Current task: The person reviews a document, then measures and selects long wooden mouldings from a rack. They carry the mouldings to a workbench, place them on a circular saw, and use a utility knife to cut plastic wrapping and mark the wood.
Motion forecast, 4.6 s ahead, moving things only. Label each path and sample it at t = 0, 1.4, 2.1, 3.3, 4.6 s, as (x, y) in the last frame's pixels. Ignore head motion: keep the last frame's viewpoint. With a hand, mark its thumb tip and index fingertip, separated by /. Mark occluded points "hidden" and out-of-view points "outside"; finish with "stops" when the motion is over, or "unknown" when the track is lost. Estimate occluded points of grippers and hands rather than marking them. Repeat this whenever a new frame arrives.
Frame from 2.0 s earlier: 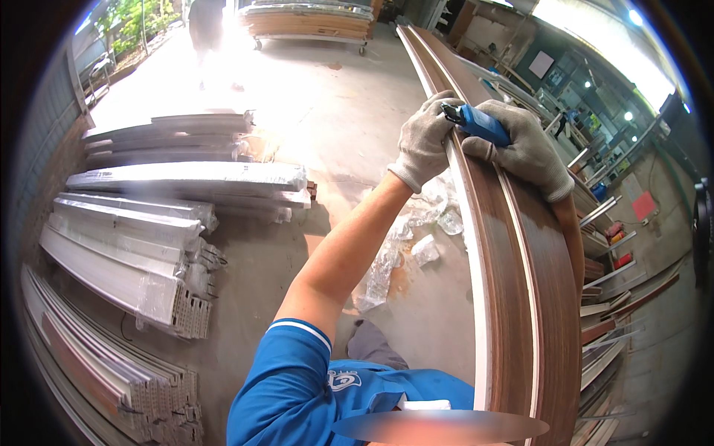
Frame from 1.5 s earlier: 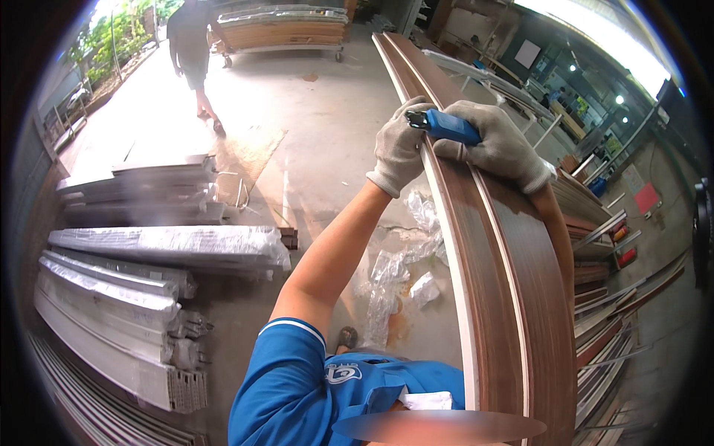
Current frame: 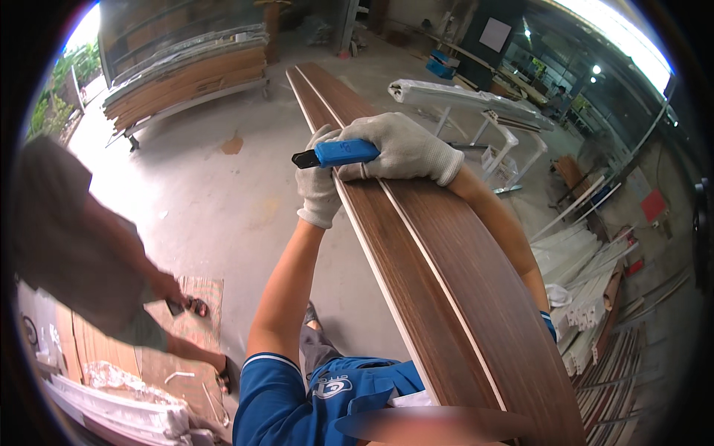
bundle of long brown wooden mouldings: (460, 290) (362, 43) (374, 29) (379, 36) (406, 37)
blue utility knife: (337, 154) (341, 25) (361, 18) (400, 30) (422, 34)
left hand: (352, 158)/(341, 136) (344, 34)/(344, 30) (364, 25)/(364, 22) (379, 38)/(380, 38) (407, 37)/(406, 39)
right hand: (345, 178)/(341, 148) (339, 27)/(341, 26) (359, 20)/(361, 19) (402, 29)/(401, 30) (422, 34)/(420, 35)

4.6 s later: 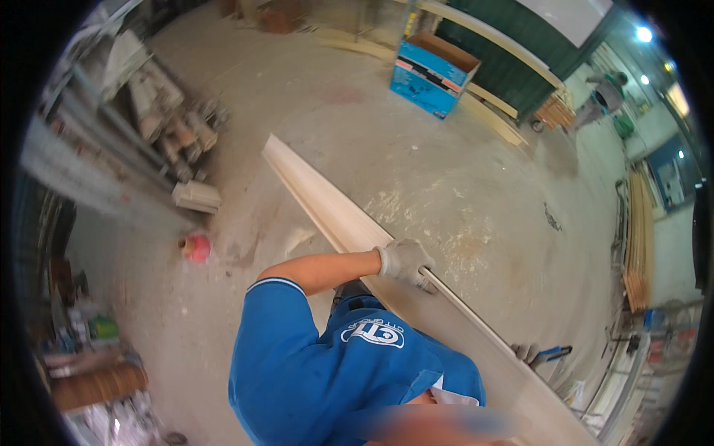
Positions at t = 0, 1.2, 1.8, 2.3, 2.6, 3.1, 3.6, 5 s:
bundle of long brown wooden mouldings: (430, 312) (376, 64) (375, 51) (408, 41) (413, 41) (411, 42) (417, 46) (427, 52)
blue utility knife: (549, 356) (445, 88) (425, 64) (414, 50) (409, 46) (408, 50) (421, 57) (432, 57)
left hand: (431, 296)/(420, 274) (339, 56)/(355, 48) (330, 30)/(337, 29) (362, 22)/(360, 21) (361, 19)/(362, 21) (368, 22)/(366, 25) (381, 26)/(379, 30) (393, 35)/(389, 39)
right hand: (545, 360)/(535, 353) (443, 92)/(436, 90) (406, 68)/(401, 65) (426, 50)/(418, 52) (419, 45)/(414, 47) (417, 47)/(412, 51) (428, 54)/(421, 58) (434, 55)/(429, 57)

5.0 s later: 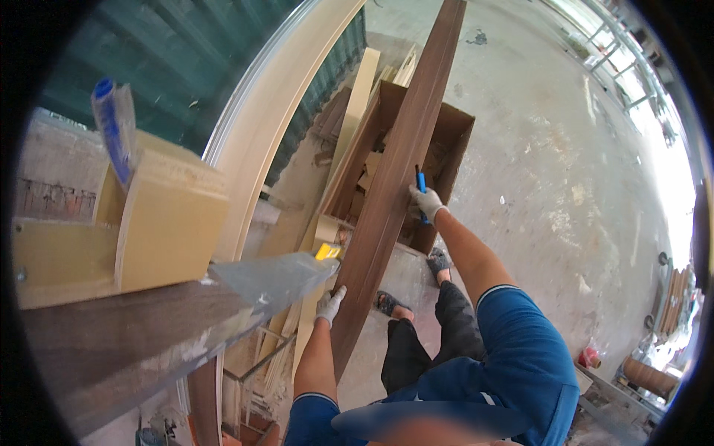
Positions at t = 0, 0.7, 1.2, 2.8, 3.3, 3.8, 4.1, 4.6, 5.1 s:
bundle of long brown wooden mouldings: (387, 201) (350, 242) stops
blue utility knife: (421, 190) (409, 267) (421, 309) outside outside (225, 399) (206, 360) (187, 372) (210, 305)
long brown wooden moulding: (204, 413) (204, 413) (204, 413) (204, 413) (204, 413) (204, 413) (204, 413) (204, 440) (214, 425)
left hand: (346, 287)/(336, 291) (393, 325)/(395, 321) (427, 310)/(428, 296) outside outside outside outside outside outside
right hand: (409, 185)/(412, 196) (414, 284)/(407, 277) (443, 325)/(418, 305) outside outside (233, 407)/(231, 394) (216, 366)/(209, 354) (195, 377)/(188, 366) (212, 320)/(218, 310)

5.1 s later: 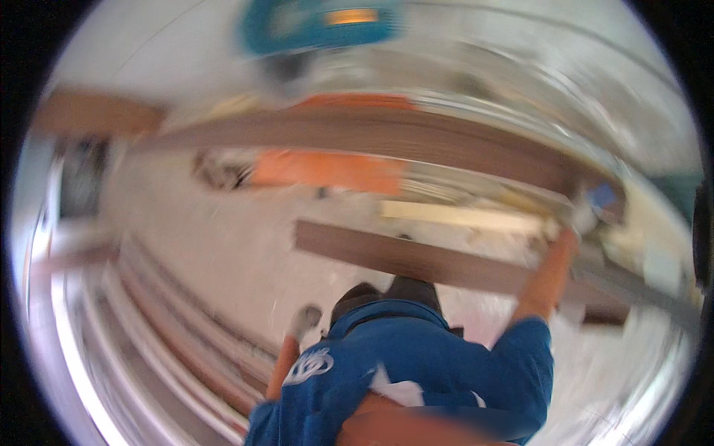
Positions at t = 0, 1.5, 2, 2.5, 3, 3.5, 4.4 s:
blue utility knife: (600, 197) (357, 188) (270, 158) (284, 153) (244, 158) (221, 147) (212, 153)
long brown wooden moulding: (363, 132) (276, 129) (220, 131) (210, 139) (225, 137) (234, 136) (210, 139)
left hand: (323, 317)/(322, 318) (199, 165)/(211, 168) (185, 147)/(195, 142) (182, 141)/(191, 139) (167, 150)/(176, 146) (157, 150)/(166, 147) (153, 152)/(162, 148)
right hand: (576, 184)/(581, 191) (341, 186)/(344, 189) (263, 149)/(270, 145) (277, 140)/(289, 135) (238, 151)/(245, 149) (212, 149)/(215, 149) (204, 152)/(211, 148)

